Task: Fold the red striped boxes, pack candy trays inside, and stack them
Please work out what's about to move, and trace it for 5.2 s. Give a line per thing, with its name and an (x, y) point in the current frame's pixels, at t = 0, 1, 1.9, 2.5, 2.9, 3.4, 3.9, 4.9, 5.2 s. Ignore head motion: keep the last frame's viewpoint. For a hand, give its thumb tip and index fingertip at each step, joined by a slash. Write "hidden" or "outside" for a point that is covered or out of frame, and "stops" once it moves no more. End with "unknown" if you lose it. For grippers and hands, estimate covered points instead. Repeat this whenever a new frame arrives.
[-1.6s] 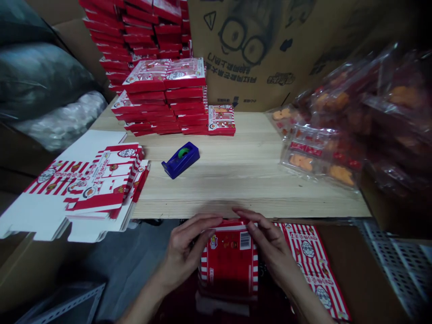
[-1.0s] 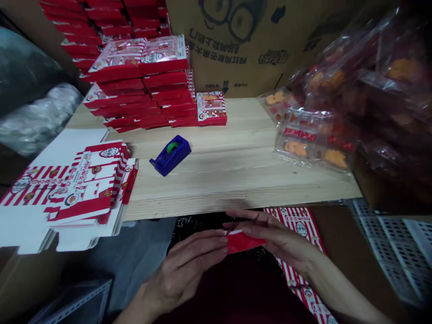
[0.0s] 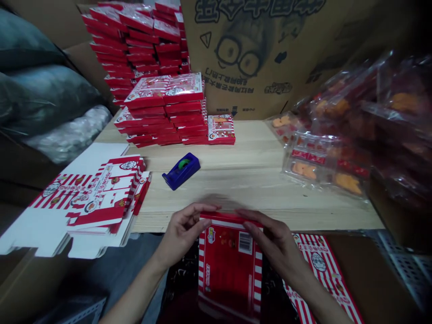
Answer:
red striped candy box: (230, 265) (237, 258) (257, 200) (234, 190) (240, 203) (236, 226) (227, 207) (233, 192) (228, 189)
clear wrapped candy tray: (307, 157) (307, 157) (307, 157) (307, 157) (307, 157) (307, 157) (307, 157) (343, 146) (324, 166)
left hand: (211, 221)/(215, 211) (174, 175)/(170, 178) (163, 183)/(163, 186) (224, 182)/(202, 163) (227, 194)/(198, 165) (224, 210)/(222, 190) (223, 191)/(226, 188) (233, 183)/(232, 173) (250, 190)/(232, 165)
right hand: (246, 227)/(236, 211) (253, 226)/(246, 214) (280, 199)/(281, 185) (248, 207)/(236, 198) (262, 217)/(254, 212) (267, 186)/(264, 178) (244, 208)/(241, 196) (342, 159)/(338, 160) (366, 189)/(363, 194)

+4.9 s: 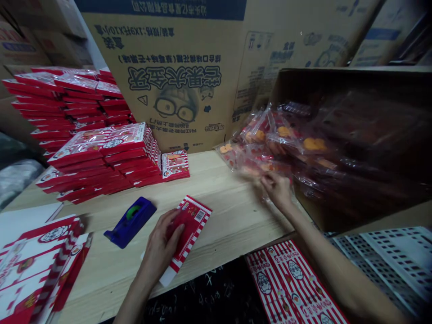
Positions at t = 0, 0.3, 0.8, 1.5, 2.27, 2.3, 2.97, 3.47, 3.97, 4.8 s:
red striped candy box: (184, 234) (173, 235) (171, 243) (192, 241) (195, 239) (195, 239) (195, 244) (195, 244) (192, 246) (192, 247)
clear wrapped candy tray: (260, 168) (242, 192) outside outside (115, 294) (115, 292) (109, 294) (127, 289) (137, 282) (149, 271)
left hand: (182, 224)/(181, 213) (193, 230)/(177, 206) outside outside/(109, 322) (112, 298)/(114, 292) (108, 298)/(110, 291) (99, 288)/(103, 271) (121, 283)/(121, 270) (129, 278)/(124, 261) (159, 260)/(168, 256)
right hand: (263, 178)/(262, 179) (270, 204)/(272, 208) (193, 264)/(163, 232) (189, 269)/(167, 229) (190, 267)/(169, 228) (190, 266)/(169, 228) (196, 271)/(170, 234) (193, 271)/(166, 235) (190, 272)/(165, 234) (188, 271)/(165, 233)

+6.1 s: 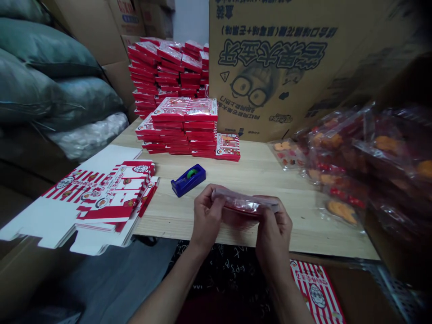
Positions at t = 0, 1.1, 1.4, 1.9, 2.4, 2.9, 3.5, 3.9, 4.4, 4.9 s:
red striped candy box: (242, 209) (231, 292) (229, 294) (228, 285) (225, 299) (227, 291) (225, 289) (224, 299) (227, 302) (227, 296)
clear wrapped candy tray: (242, 202) (230, 258) hidden hidden hidden hidden hidden hidden hidden hidden
left hand: (224, 195)/(229, 197) (214, 248)/(218, 243) (215, 248)/(218, 242) (215, 242)/(222, 239) (213, 249)/(221, 244) (220, 248)/(229, 242) (217, 245)/(225, 242) (211, 255)/(225, 248) (215, 264)/(226, 254) (179, 184)/(177, 182)
right hand: (261, 203)/(255, 202) (252, 254)/(246, 243) (247, 251)/(244, 244) (246, 251)/(238, 244) (246, 253)/(239, 249) (237, 248)/(233, 246) (235, 246)/(226, 241) (240, 263)/(227, 246) (243, 272)/(230, 259) (241, 261)/(233, 251)

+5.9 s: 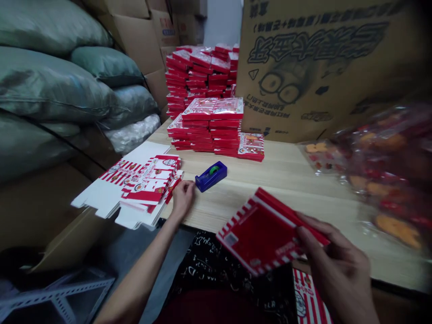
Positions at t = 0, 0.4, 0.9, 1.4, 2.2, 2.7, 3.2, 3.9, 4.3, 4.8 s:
red striped candy box: (269, 234) (256, 203) (256, 200) (249, 220) (268, 147) (259, 142) (251, 138) stops
red striped candy box: (152, 183) (152, 183) (152, 183) (152, 183) (152, 183) (149, 182) (252, 196) (253, 323) outside (288, 315)
left hand: (198, 181)/(196, 184) (255, 195)/(242, 175) (256, 189)/(244, 174) (227, 239)/(238, 231) (166, 187)/(159, 179) (154, 188)/(155, 178) (225, 239)/(233, 219) (251, 294)/(242, 280) (255, 320)/(255, 277) outside/(276, 294)
right hand: (291, 226)/(288, 214) (267, 212)/(259, 201) (268, 206)/(255, 189) (297, 257)/(295, 229) (277, 150)/(282, 143) unknown

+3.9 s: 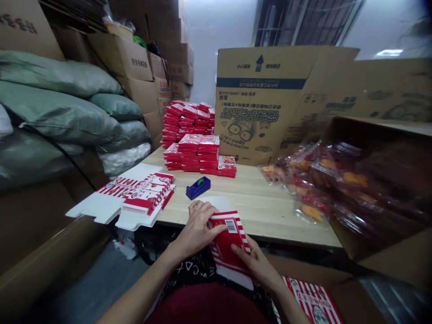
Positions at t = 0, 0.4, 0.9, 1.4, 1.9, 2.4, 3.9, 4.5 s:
red striped candy box: (228, 241) (247, 246) (248, 240) (237, 240) (232, 237) (226, 223) (227, 237) (230, 233)
left hand: (226, 225)/(222, 219) (228, 233)/(229, 222) (240, 238)/(241, 235) (227, 227)/(227, 218) (222, 216)/(222, 211) (216, 204)/(215, 199) (218, 214)/(219, 219) (224, 216)/(229, 213)
right hand: (234, 242)/(230, 231) (258, 236)/(246, 231) (249, 242)/(243, 235) (253, 240)/(247, 230) (245, 229)/(245, 221) (243, 212)/(244, 206) (242, 218)/(240, 218) (245, 221)/(243, 218)

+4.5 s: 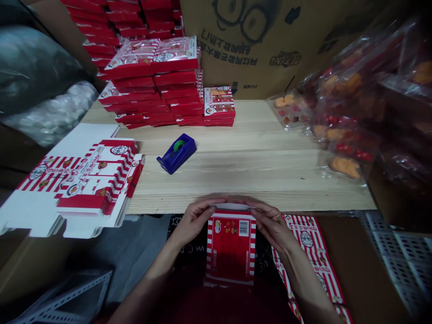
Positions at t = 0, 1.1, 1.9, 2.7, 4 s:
red striped candy box: (230, 245) (229, 251) (231, 256) (234, 253) (233, 260)
left hand: (217, 210)/(225, 201) (215, 208)/(220, 201) (216, 212)/(228, 211) (223, 210)/(229, 205) (219, 230)/(229, 224)
right hand: (251, 210)/(247, 203) (248, 214)/(245, 206) (250, 216)/(253, 215) (246, 216)/(239, 208) (247, 227)/(240, 219)

